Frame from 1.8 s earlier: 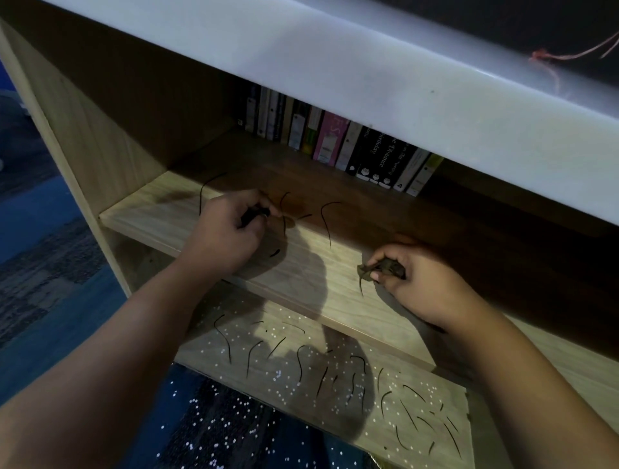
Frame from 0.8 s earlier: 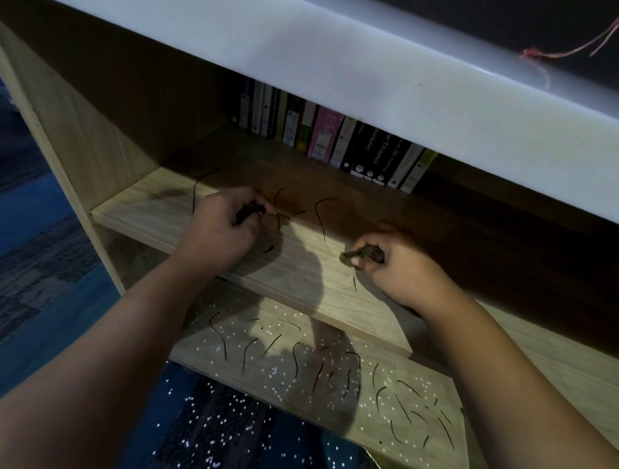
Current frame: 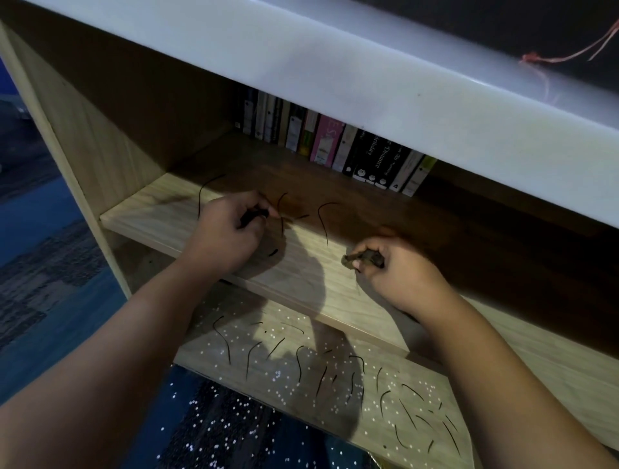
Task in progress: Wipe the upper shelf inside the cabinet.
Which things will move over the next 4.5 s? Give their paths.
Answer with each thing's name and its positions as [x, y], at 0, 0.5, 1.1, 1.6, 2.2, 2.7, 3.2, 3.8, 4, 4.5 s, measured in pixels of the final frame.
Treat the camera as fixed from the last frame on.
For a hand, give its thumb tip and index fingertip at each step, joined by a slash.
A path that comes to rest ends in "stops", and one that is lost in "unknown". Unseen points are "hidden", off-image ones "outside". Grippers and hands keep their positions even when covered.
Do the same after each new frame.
olive-brown cloth: [366, 258] [372, 290] [372, 306] [369, 283] [351, 275] [374, 270] [376, 276] [351, 184] [339, 190] [336, 192]
left hand: [262, 216]/[279, 215] [261, 213]/[278, 213] [261, 215]/[278, 213] [261, 216]/[278, 211] [336, 285]/[341, 252] [333, 253]/[317, 200] [335, 254]/[338, 262] [255, 212]/[266, 208] [256, 214]/[264, 207] [257, 217]/[265, 209]
right hand: [354, 262]/[347, 258] [361, 293]/[350, 285] [359, 313]/[351, 304] [375, 250]/[375, 247] [375, 239]/[379, 237] [404, 252]/[384, 236] [395, 241]/[387, 233] [336, 194]/[348, 173] [330, 200]/[334, 182] [332, 200]/[335, 183]

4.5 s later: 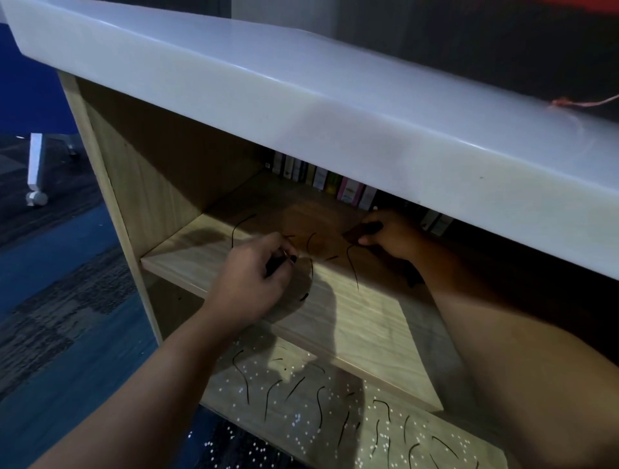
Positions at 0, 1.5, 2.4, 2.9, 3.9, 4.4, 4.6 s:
olive-brown cloth: [364, 231] [355, 235] [347, 233] [354, 250] [359, 258] [361, 259] [362, 269]
right hand: [360, 240]/[363, 222] [349, 245]/[350, 227] [344, 242]/[342, 226] [348, 258]/[344, 241] [353, 265]/[352, 244] [357, 264]/[352, 254] [358, 268]/[358, 264]

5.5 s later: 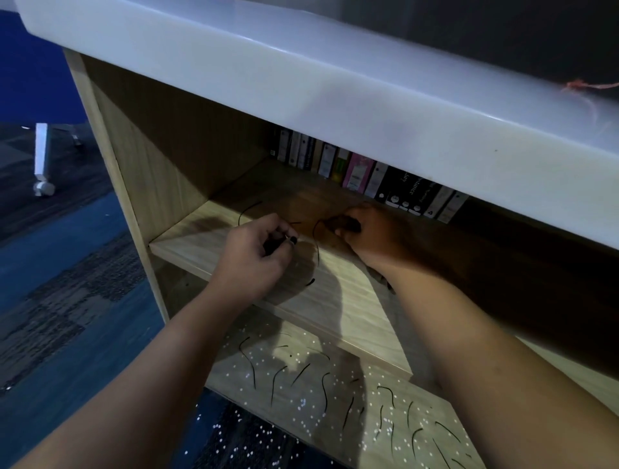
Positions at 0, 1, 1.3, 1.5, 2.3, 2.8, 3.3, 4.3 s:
olive-brown cloth: [341, 224] [340, 249] [333, 232] [332, 236] [328, 212] [324, 207] [318, 218] [322, 239]
left hand: [290, 241]/[297, 237] [288, 238]/[295, 234] [272, 214]/[281, 208] [233, 196]/[243, 187] [207, 170]/[233, 189] [208, 171]/[233, 191] stops
right hand: [339, 229]/[337, 220] [332, 249]/[332, 237] [333, 235]/[332, 227] [335, 239]/[335, 234] [329, 214]/[325, 206] [324, 210]/[320, 198] [316, 218]/[309, 211] [321, 237]/[313, 233]

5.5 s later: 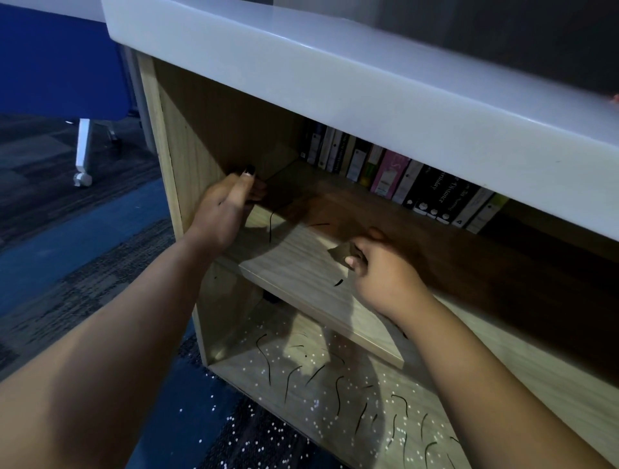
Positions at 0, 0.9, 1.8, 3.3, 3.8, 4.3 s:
olive-brown cloth: [346, 252] [338, 277] [337, 237] [325, 219] [309, 224] [310, 214]
left hand: [249, 174]/[266, 189] [248, 174]/[265, 189] [247, 174]/[265, 191] [250, 174]/[266, 191] [250, 176]/[264, 193] [241, 226]/[247, 228]
right hand: [349, 252]/[346, 252] [334, 276]/[330, 272] [335, 235]/[332, 230] [323, 216]/[322, 213] [311, 224]/[308, 215] [313, 211]/[309, 210]

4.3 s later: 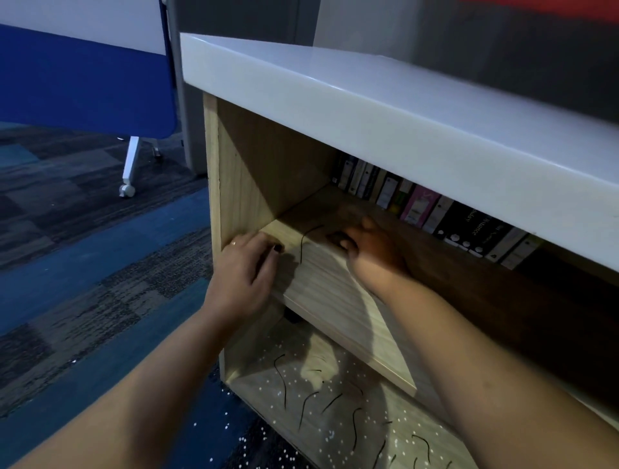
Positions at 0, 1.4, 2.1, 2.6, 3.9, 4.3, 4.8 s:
olive-brown cloth: [340, 239] [352, 233] [306, 238] [305, 260] [318, 226] [326, 220] [313, 230]
left hand: [276, 248]/[281, 249] [281, 301]/[277, 262] stops
right hand: [344, 236]/[339, 235] [352, 228]/[353, 224] [302, 238]/[299, 227] [300, 259]/[295, 251] [314, 226]/[316, 213] [323, 219]/[326, 209] [311, 230]/[310, 217]

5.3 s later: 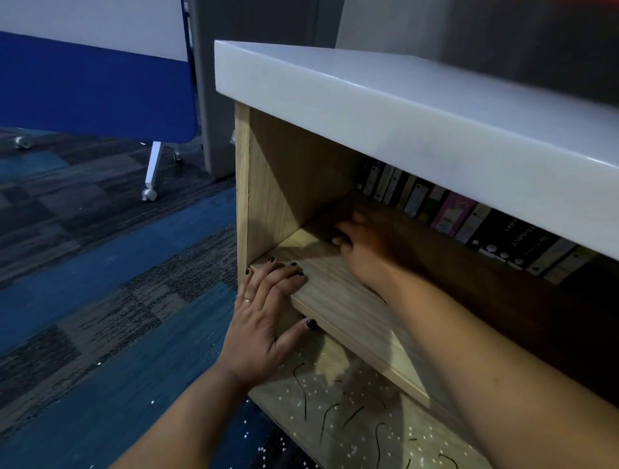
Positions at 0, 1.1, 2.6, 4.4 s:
olive-brown cloth: [337, 234] [519, 371] outside outside
left hand: [307, 315]/[303, 274] [456, 341]/[446, 316] [435, 328]/[431, 308] [401, 293]/[423, 288]
right hand: [341, 235]/[336, 220] [523, 313]/[553, 319] outside outside

